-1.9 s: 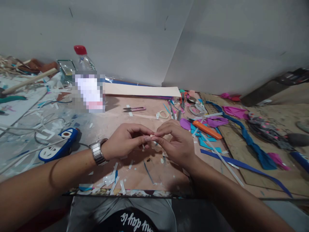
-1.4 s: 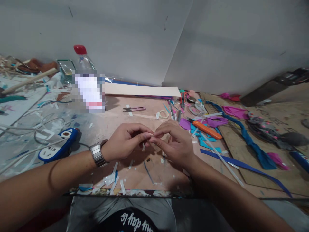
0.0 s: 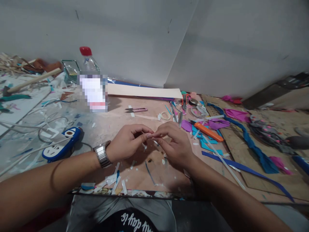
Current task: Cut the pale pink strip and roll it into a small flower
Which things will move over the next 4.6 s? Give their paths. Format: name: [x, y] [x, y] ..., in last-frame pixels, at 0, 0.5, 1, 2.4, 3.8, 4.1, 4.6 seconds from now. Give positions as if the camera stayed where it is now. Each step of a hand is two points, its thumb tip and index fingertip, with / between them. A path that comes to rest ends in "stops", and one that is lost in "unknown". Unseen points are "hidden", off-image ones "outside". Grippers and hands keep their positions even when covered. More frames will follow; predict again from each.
pale pink paper strip: [154, 135] [153, 136] [155, 135] [153, 138] [154, 138] [156, 138] [157, 140]
left hand: [153, 134]/[155, 137] [155, 135]/[155, 139] [156, 137]/[155, 137] [154, 137]/[157, 140] [152, 138]/[156, 139] [155, 141]/[156, 141] [154, 143]/[155, 143]
right hand: [153, 137]/[154, 137] [153, 138]/[153, 136] [154, 137]/[155, 134] [155, 136]/[153, 138] [153, 137]/[156, 138] [153, 138]/[156, 136] [151, 143]/[156, 138]

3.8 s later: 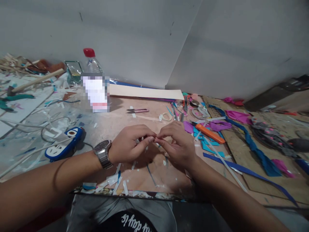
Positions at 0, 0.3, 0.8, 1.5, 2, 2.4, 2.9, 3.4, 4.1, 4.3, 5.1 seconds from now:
right hand: [155, 138]/[158, 139] [155, 139]/[157, 137] [153, 144]/[158, 139] [155, 139]/[158, 138] [155, 141]/[157, 137] [153, 144]/[157, 137] [155, 139]/[159, 138] [155, 139]/[159, 139] [154, 143]/[159, 139] [155, 142]/[159, 137] [155, 140]/[155, 140]

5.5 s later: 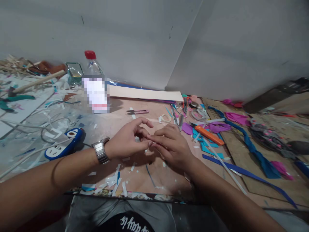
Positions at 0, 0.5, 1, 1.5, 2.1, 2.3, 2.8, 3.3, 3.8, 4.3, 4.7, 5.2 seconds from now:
pale pink paper strip: [150, 140] [155, 142] [155, 140] [155, 139] [153, 134] [154, 135] [156, 139] [155, 137] [154, 136] [155, 136] [155, 137] [153, 133]
left hand: [153, 143]/[152, 129] [156, 142]/[153, 134] [156, 140]/[152, 137] [157, 142]/[154, 138] [155, 135]/[153, 133] [156, 136]/[155, 135] [155, 139]/[158, 138] [155, 139]/[155, 137] [155, 138]/[155, 135] [155, 136]/[157, 136] [156, 142]/[160, 137] [154, 135]/[157, 133]
right hand: [152, 143]/[147, 139] [153, 142]/[153, 141] [155, 141]/[154, 139] [157, 141]/[156, 140] [157, 138]/[156, 137] stops

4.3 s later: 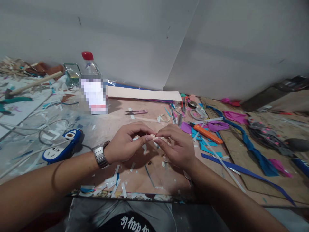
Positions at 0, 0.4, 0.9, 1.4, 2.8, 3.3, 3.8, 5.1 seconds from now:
pale pink paper strip: [153, 136] [153, 138] [151, 133] [153, 136] [151, 134] [150, 132] [154, 137] [147, 130]
left hand: [153, 137]/[156, 136] [155, 142]/[158, 137] [153, 136]/[156, 133] [153, 137]/[161, 134] [151, 134]/[153, 134] [149, 133]/[152, 134] [154, 137]/[157, 136] [150, 131]/[148, 128]
right hand: [155, 139]/[155, 138] [155, 139]/[156, 139] [155, 138]/[155, 137] [155, 139]/[156, 138] [153, 138]/[155, 136] [156, 137]/[156, 139] [156, 137]/[158, 139] [152, 139]/[151, 134]

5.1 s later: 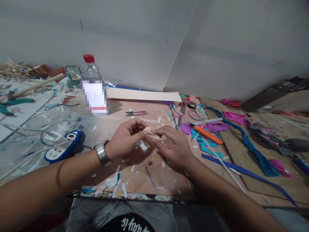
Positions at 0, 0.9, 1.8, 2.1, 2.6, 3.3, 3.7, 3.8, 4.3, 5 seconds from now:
pale pink paper strip: [147, 131] [152, 136] [150, 137] [150, 137] [150, 135] [150, 135] [150, 134] [150, 134] [151, 136] [152, 140]
left hand: [150, 131]/[148, 129] [152, 136]/[153, 135] [152, 139]/[152, 137] [151, 139]/[155, 136] [151, 137]/[154, 128] [152, 139]/[156, 125] [151, 137]/[157, 123] [151, 138]/[158, 123] [153, 145]/[159, 120] [153, 149]/[160, 123]
right hand: [152, 139]/[151, 134] [154, 138]/[154, 141] [154, 139]/[154, 140] [153, 139]/[155, 141] [155, 140]/[157, 140] [153, 139]/[156, 138] [156, 137]/[156, 138] [156, 137]/[156, 139] [154, 138]/[154, 136] [153, 143]/[153, 141]

